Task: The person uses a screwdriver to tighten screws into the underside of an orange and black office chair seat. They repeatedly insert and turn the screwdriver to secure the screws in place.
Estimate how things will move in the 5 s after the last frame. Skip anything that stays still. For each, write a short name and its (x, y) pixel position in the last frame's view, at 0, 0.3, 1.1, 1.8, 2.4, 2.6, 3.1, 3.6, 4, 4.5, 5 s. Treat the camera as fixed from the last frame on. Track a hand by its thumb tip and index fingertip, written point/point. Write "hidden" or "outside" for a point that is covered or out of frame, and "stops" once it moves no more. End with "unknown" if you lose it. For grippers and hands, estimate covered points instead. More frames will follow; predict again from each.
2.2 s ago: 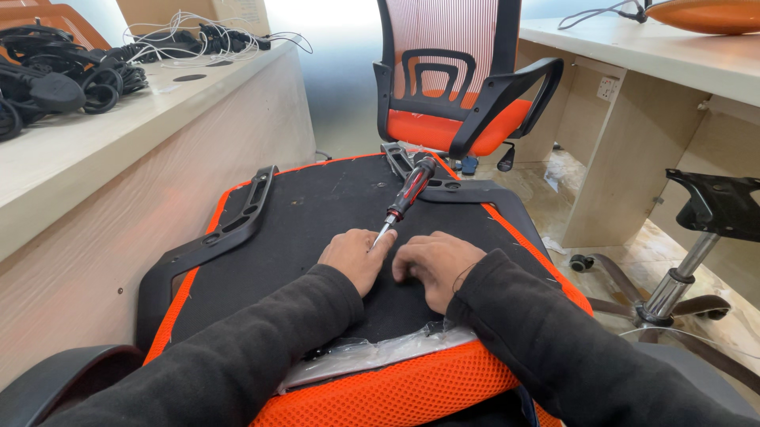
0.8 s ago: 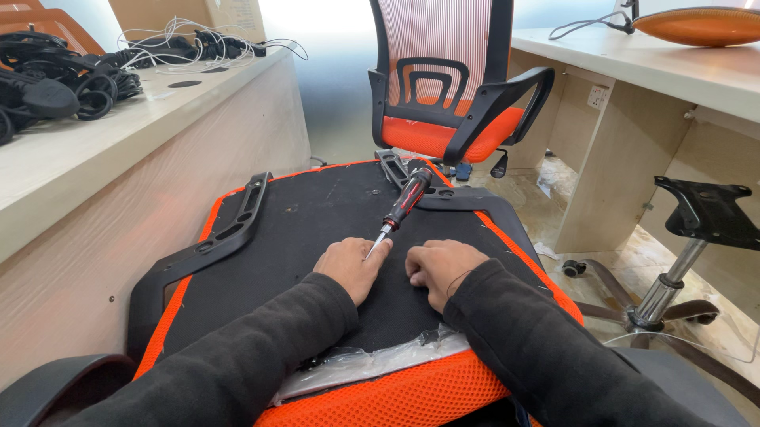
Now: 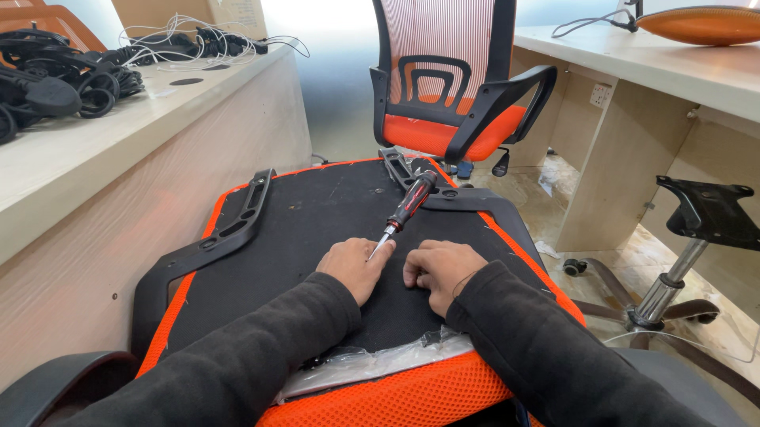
right hand: (415, 284)/(411, 281) (416, 286)/(422, 281) (410, 284)/(418, 280) (415, 285)/(433, 283) (412, 286)/(422, 272) (419, 288)/(419, 283) (431, 296)/(425, 284) (440, 298)/(422, 287) (431, 294)/(444, 288) (435, 288)/(427, 284) (432, 292)/(437, 281)

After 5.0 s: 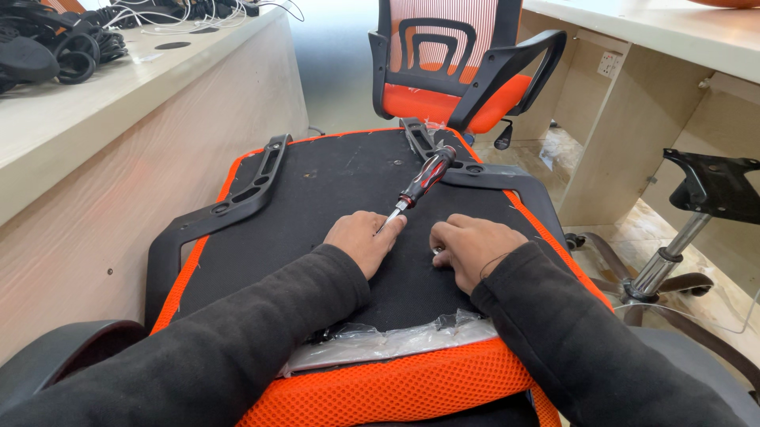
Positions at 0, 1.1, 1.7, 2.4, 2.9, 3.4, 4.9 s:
right hand: (438, 262)/(443, 250) (437, 255)/(431, 250) (431, 258)/(433, 239) (442, 253)/(429, 250) (440, 253)/(431, 251) (438, 252)/(434, 250) (426, 240)/(427, 234)

